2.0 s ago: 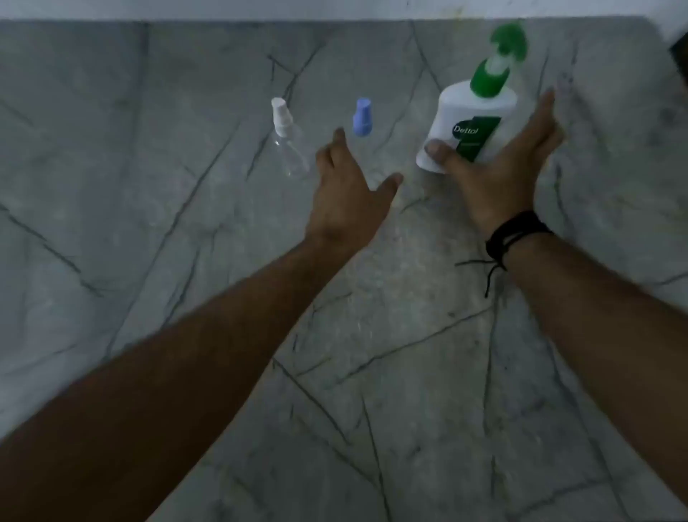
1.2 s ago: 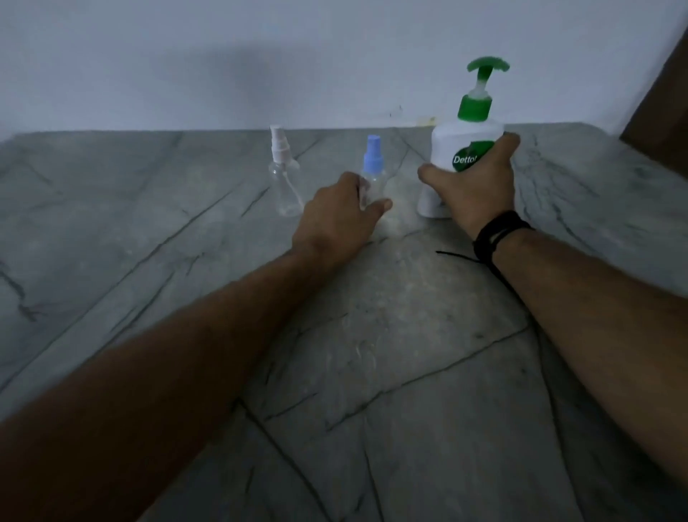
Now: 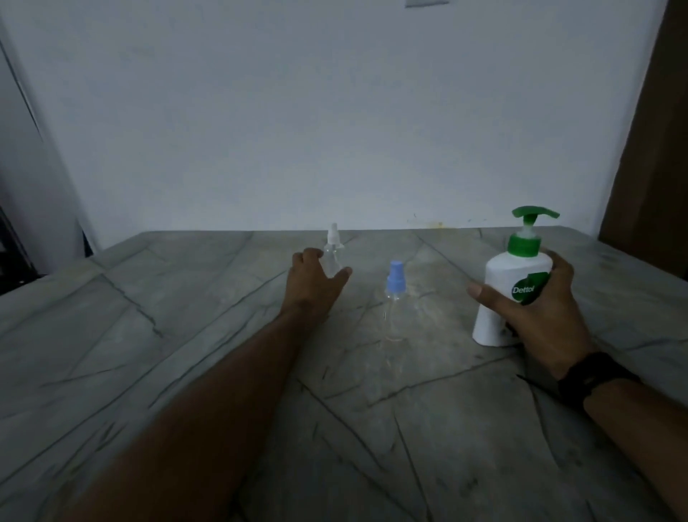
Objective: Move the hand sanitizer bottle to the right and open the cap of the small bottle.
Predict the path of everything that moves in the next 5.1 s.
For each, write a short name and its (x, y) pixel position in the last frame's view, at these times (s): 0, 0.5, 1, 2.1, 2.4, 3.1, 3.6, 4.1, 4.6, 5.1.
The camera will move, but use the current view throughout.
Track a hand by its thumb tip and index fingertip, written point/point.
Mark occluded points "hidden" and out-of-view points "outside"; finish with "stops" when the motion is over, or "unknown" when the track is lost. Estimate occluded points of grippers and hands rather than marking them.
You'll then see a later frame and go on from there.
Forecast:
small clear plastic bottle: (394, 317) (394, 317) (394, 317) (393, 305) (394, 300) (396, 299) (397, 300) (395, 297) (396, 297) (401, 292)
blue spray cap with dip tube: (396, 278) (396, 278) (396, 278) (393, 270) (395, 264) (396, 259) (396, 260) (375, 211) (376, 284) hidden
small clear spray bottle with white cap: (333, 252) (332, 251) (301, 286) (293, 293) stops
left hand: (351, 268)/(320, 253) (347, 263)/(323, 259) (322, 302)/(297, 299) (285, 273)/(264, 285) (390, 295)/(380, 266) (404, 254)/(396, 263) (398, 272)/(390, 247) (377, 225)/(364, 199) (379, 282)/(380, 273) (401, 308)/(384, 284)
right hand: (476, 292)/(528, 248) (482, 287)/(527, 244) (519, 260)/(561, 240) (375, 307)/(393, 292) (382, 298)/(394, 295) (382, 296)/(396, 295) (383, 296)/(396, 288) (377, 298)/(396, 283) (384, 301)/(401, 273) (393, 287)/(405, 260)

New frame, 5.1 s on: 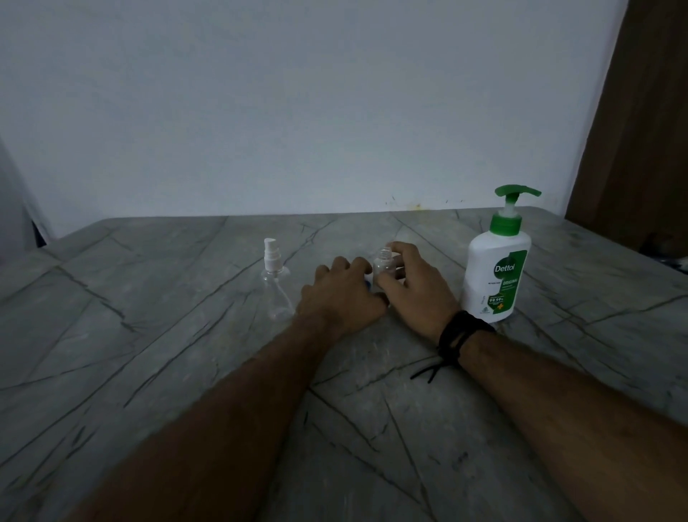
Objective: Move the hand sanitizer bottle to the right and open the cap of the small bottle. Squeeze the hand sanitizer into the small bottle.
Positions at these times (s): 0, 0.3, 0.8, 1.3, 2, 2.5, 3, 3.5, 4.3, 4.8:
white Dettol pump bottle with green top: (497, 270) (497, 270) (497, 270) (486, 270) (448, 266) (457, 264) (463, 263) (466, 273) (456, 277) (454, 283)
left hand: (385, 290)/(367, 267) (395, 284)/(379, 275) (398, 283)/(381, 280) (404, 282)/(378, 275) (413, 267)/(381, 250) (448, 206)/(426, 178) (474, 176)/(470, 185) (470, 182)/(476, 181) (450, 188)/(441, 189) (427, 196)/(427, 202)
right hand: (376, 269)/(387, 242) (373, 260)/(395, 225) (381, 257)/(406, 174) (449, 262)/(505, 213) (413, 257)/(453, 214) (431, 248)/(464, 209) (436, 254)/(472, 186) (424, 255)/(479, 170) (417, 266)/(444, 180) (402, 272)/(435, 180)

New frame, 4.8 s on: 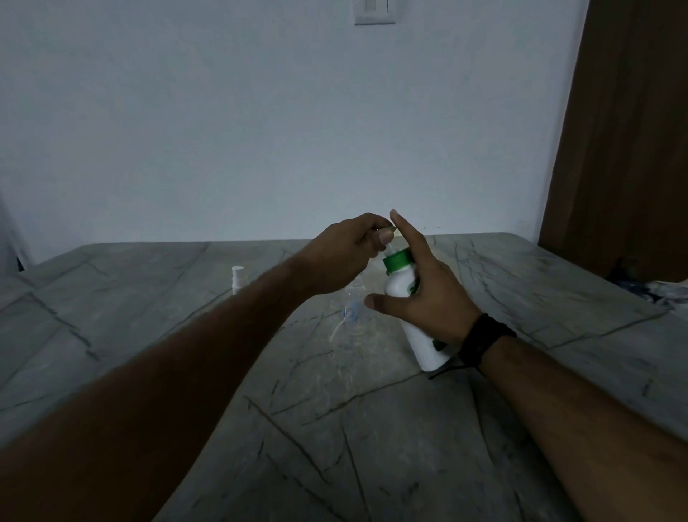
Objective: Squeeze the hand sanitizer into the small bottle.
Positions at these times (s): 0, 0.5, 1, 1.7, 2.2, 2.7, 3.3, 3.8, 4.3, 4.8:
white Dettol pump bottle with green top: (413, 310) (413, 309) (415, 316) (400, 320) stops
left hand: (387, 226)/(390, 232) (382, 238)/(370, 214) (370, 303)/(357, 286) (363, 299)/(351, 284) (369, 303)/(355, 285) (368, 303)/(353, 291) stops
right hand: (365, 299)/(394, 211) (377, 299)/(382, 223) (380, 315)/(367, 246) (369, 321)/(347, 257) (372, 319)/(362, 265) (371, 319)/(355, 262) stops

